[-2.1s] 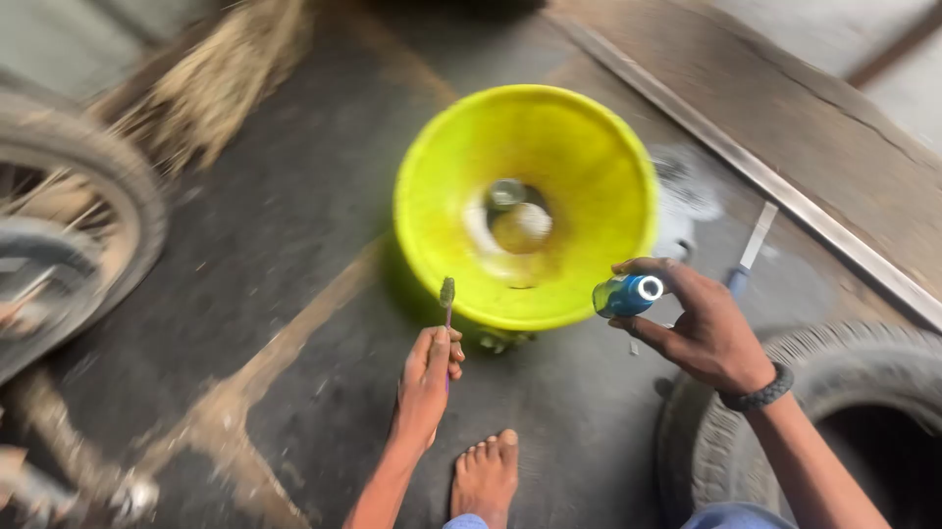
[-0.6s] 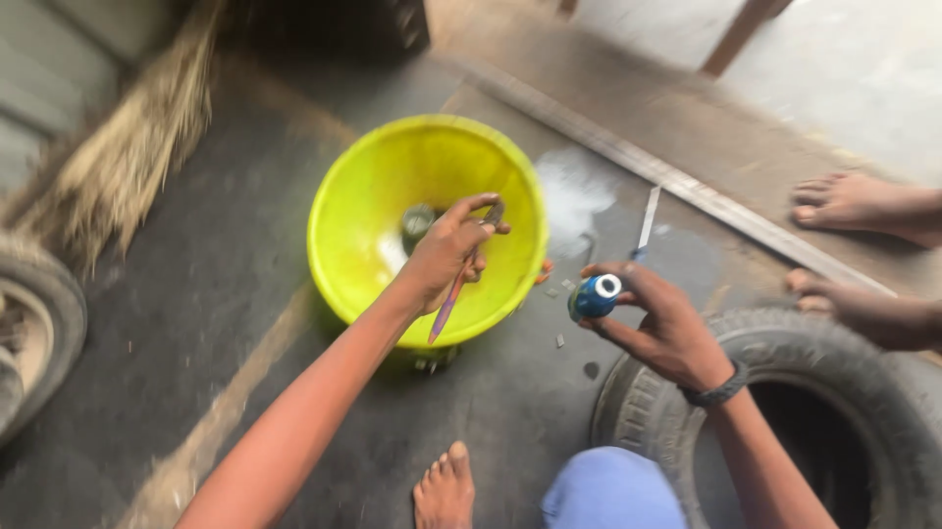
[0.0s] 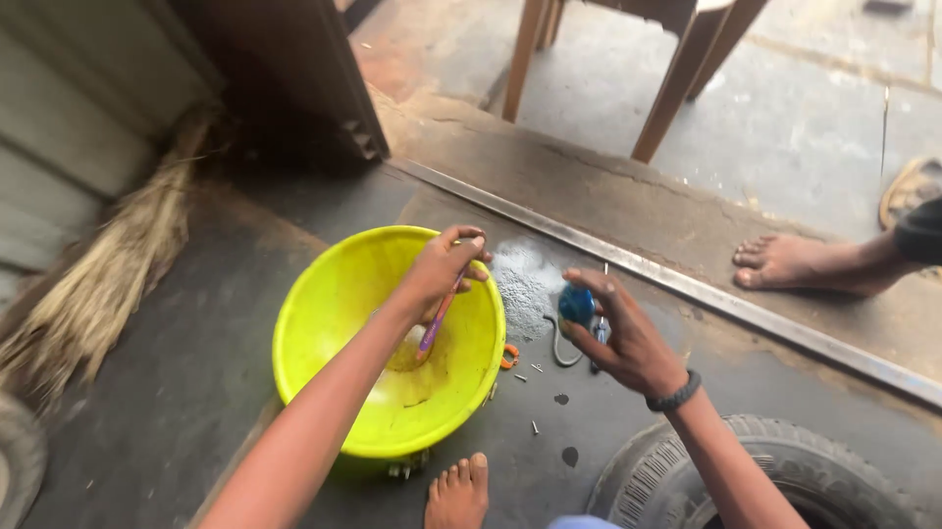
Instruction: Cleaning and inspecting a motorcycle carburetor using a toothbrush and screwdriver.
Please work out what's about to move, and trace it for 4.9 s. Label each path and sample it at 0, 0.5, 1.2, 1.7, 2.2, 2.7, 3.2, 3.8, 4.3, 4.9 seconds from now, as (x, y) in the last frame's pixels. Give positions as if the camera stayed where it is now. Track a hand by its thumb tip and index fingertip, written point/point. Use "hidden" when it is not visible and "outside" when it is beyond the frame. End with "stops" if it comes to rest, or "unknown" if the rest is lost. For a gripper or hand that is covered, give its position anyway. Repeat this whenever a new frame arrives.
pink and purple toothbrush: (446, 301) (492, 273) (499, 275) (500, 293) (508, 286) (505, 289) (455, 308) (358, 380) (344, 391) (360, 384)
small blue plastic bottle: (577, 303) (562, 253) (551, 252) (555, 251) (563, 249) (574, 255) (528, 264) (419, 331) (419, 329) (426, 325)
left hand: (480, 240)/(483, 232) (520, 219)/(527, 217) (515, 232)/(528, 227) (527, 234)/(535, 235) (536, 232)/(543, 227) (529, 241)/(534, 231) (506, 236)/(505, 240) (387, 322)/(405, 324) (374, 320)/(387, 319) (384, 317)/(396, 312)
right hand: (567, 332)/(572, 272) (550, 274)/(551, 223) (539, 267)/(524, 222) (538, 265)/(512, 221) (552, 260)/(526, 220) (565, 263)/(538, 225) (523, 276)/(481, 236) (425, 350)/(367, 314) (420, 343)/(372, 314) (427, 339)/(383, 309)

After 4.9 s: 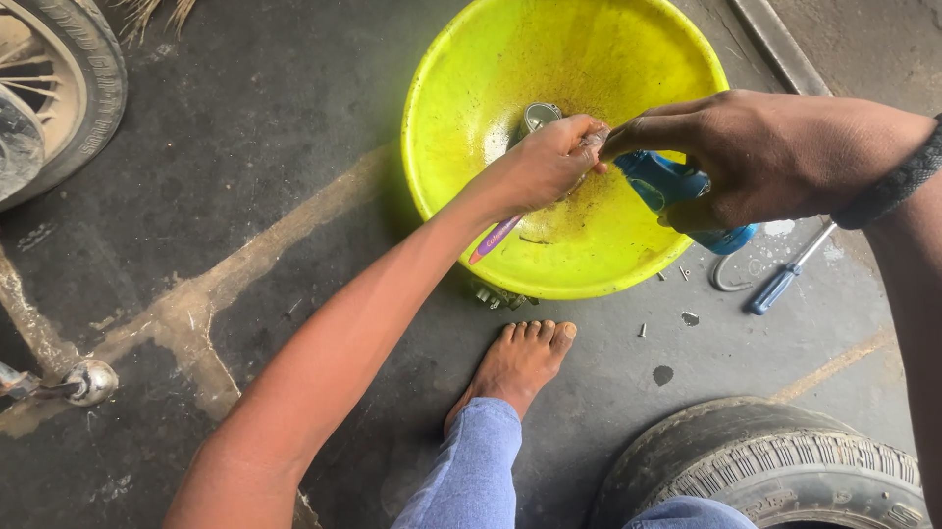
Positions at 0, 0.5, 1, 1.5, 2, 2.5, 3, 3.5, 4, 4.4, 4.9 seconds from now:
pink and purple toothbrush: (523, 215) (535, 204) (542, 203) (558, 195) (553, 209) (536, 222) (563, 219) (556, 218) (537, 227) (561, 203) (602, 163)
small blue plastic bottle: (681, 195) (687, 201) (693, 205) (704, 207) (714, 209) (708, 208) (711, 206) (707, 212) (702, 214) (718, 213) (724, 211)
left hand: (602, 147)/(611, 146) (605, 141)/(610, 159) (607, 140)/(601, 166) (608, 147)/(630, 147) (627, 158)/(639, 135) (630, 141)/(635, 149) (625, 153)/(638, 145) (622, 157)/(628, 145) (614, 155)/(628, 145) (633, 150)/(631, 149) (629, 155)/(628, 157)
right hand: (677, 217)/(622, 138) (681, 219)/(626, 142) (680, 228)/(626, 140) (694, 225)/(643, 146) (698, 235)/(642, 143) (710, 231)/(650, 147) (705, 226)/(654, 142) (702, 233)/(649, 150) (692, 237)/(644, 150) (709, 230)/(658, 150) (714, 229)/(666, 145)

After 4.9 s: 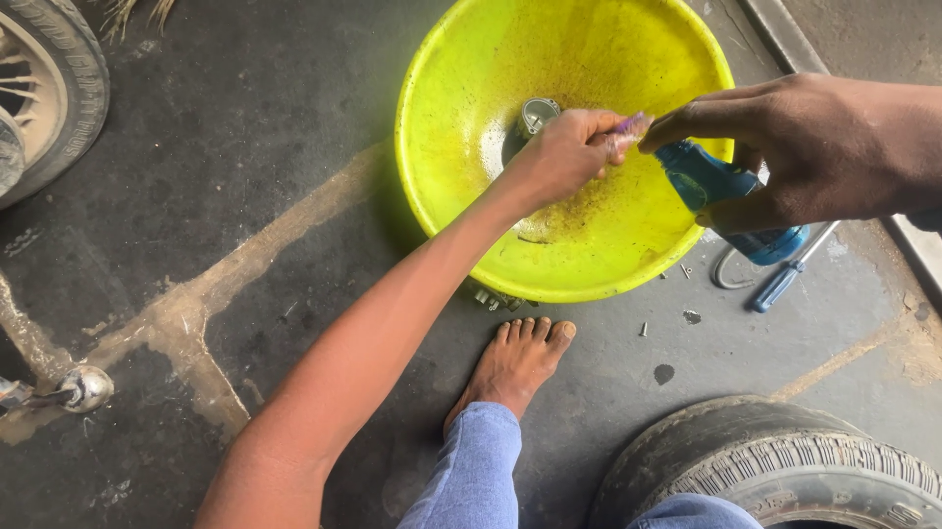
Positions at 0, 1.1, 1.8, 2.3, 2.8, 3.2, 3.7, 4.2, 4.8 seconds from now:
pink and purple toothbrush: (601, 153) (513, 185) (532, 178) (535, 172) (533, 165) (539, 161) (538, 168) (568, 107) (549, 88)
small blue plastic bottle: (727, 200) (710, 201) (709, 194) (707, 181) (695, 182) (698, 180) (698, 181) (805, 183) (773, 195)
left hand: (629, 144)/(628, 147) (574, 123)/(575, 116) (571, 140)/(592, 115) (577, 126)/(594, 118) (598, 120)/(613, 97) (594, 113)/(617, 96) (616, 124)/(627, 107) (586, 104)/(587, 89) (565, 93)/(565, 45)
right hand: (716, 218)/(667, 132) (695, 221)/(638, 124) (696, 209)/(643, 126) (694, 197)/(643, 109) (682, 200)/(635, 106) (685, 194)/(643, 100) (688, 200)/(649, 102) (772, 210)/(866, 156) (707, 214)/(787, 164)

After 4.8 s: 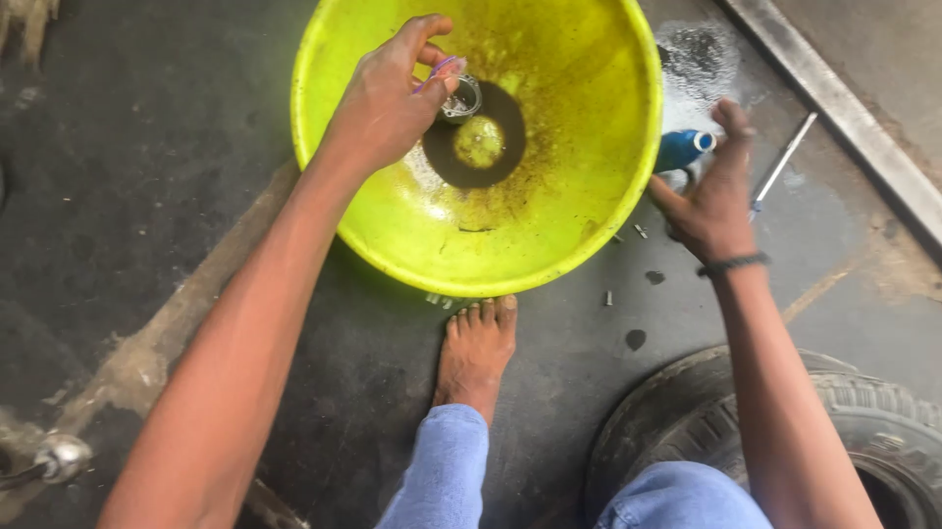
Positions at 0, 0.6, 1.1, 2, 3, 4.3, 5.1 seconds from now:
pink and purple toothbrush: (439, 76) (451, 82) (435, 57) (419, 95) (445, 137) stops
metal carburetor body: (450, 301) (450, 301) (462, 343) (506, 178) (518, 192) (514, 178) (529, 215)
blue-handled screwdriver: (768, 185) (768, 185) (768, 185) (768, 185) (768, 185) (768, 185) (843, 233)
left hand: (454, 81)/(443, 25) (475, 79)/(456, 30) (447, 62)/(428, 10) (436, 90)/(421, 70) (471, 175)/(493, 143) (545, 220)/(522, 119) (570, 243)/(523, 149)
right hand: (645, 175)/(718, 106) (473, 320)/(480, 271) (479, 368)/(490, 338) (528, 199)/(531, 165) (509, 242)/(522, 189) (533, 231)/(543, 160) (858, 289)/(824, 259)

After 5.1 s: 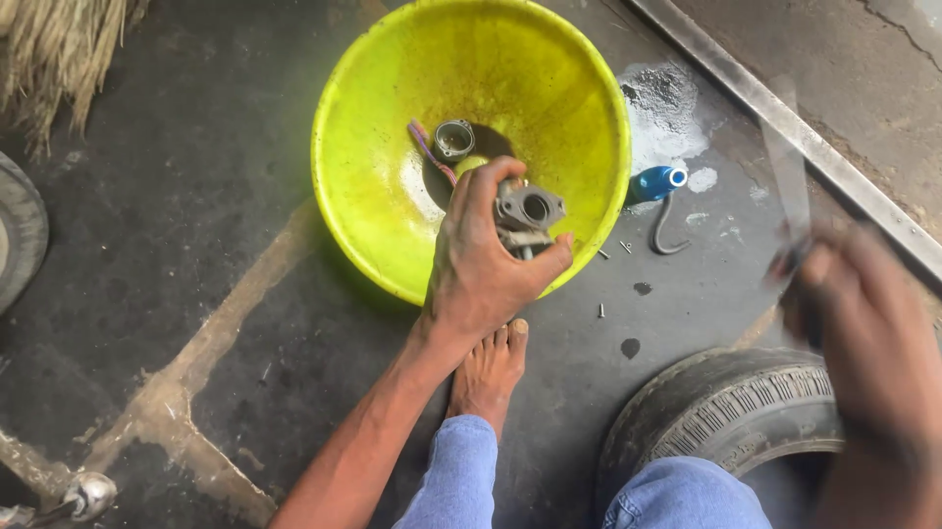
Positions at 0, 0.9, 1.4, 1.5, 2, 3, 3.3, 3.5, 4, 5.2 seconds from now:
metal carburetor body: (524, 217) (547, 244) (553, 248) (553, 246) (568, 259) (606, 281) (612, 286) (615, 296) (602, 302) (595, 315)
blue-handled screwdriver: (795, 220) (616, 318) (617, 323) (621, 322) (755, 336) (731, 376) (731, 413) (734, 438) (725, 431) (695, 425)
left hand: (561, 240)/(515, 163) (573, 289)/(571, 197) (572, 293)/(574, 205) (572, 292)/(578, 201) (590, 302)/(581, 205) (640, 335)/(628, 240) (641, 341)/(644, 243) (629, 350)/(653, 252) (617, 351)/(630, 279) (615, 358)/(619, 316)
right hand: (811, 266)/(783, 244) (691, 404)/(661, 350) (679, 408)/(656, 358) (681, 404)/(652, 350) (795, 427)/(771, 374) (747, 446)/(760, 406) (755, 473)/(762, 440) (771, 499)/(770, 464) (750, 497)/(748, 451) (727, 488)/(717, 452)

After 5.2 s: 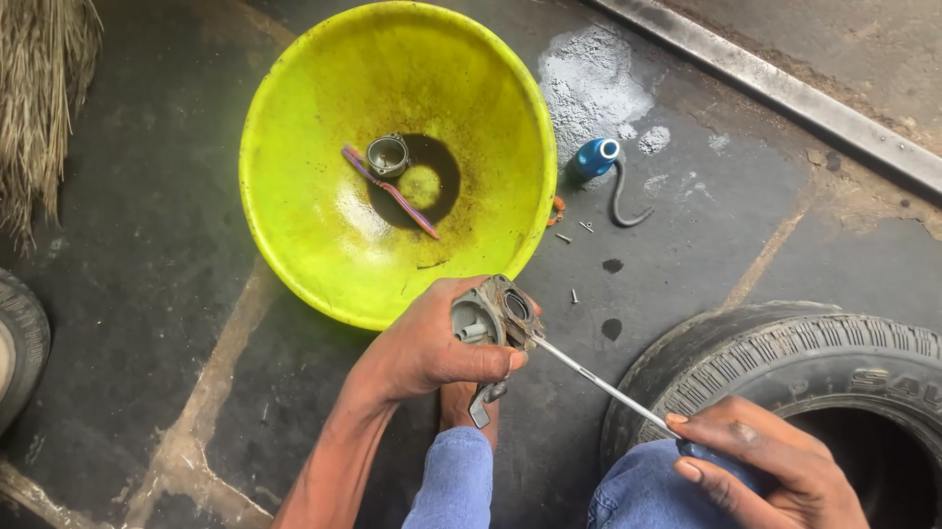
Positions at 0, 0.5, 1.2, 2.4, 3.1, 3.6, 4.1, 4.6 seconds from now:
metal carburetor body: (493, 323) (491, 322) (519, 307) (541, 290) stops
blue-handled screwdriver: (645, 413) (637, 412) (692, 385) (644, 419) (662, 415) (651, 422) (643, 415) (647, 408)
left hand: (506, 368)/(528, 318) (511, 364)/(522, 311) (558, 353)/(541, 267) (589, 329)/(522, 243) (577, 314)/(519, 249) (538, 291)/(545, 267) (538, 299)/(545, 266) (542, 302)/(547, 259)
right hand: (687, 475)/(675, 438) (670, 472)/(662, 427) (731, 448)/(723, 406) (682, 471)/(676, 428) (701, 469)/(696, 430) (696, 482)/(689, 442) (694, 474)/(672, 431) (700, 458)/(678, 427)

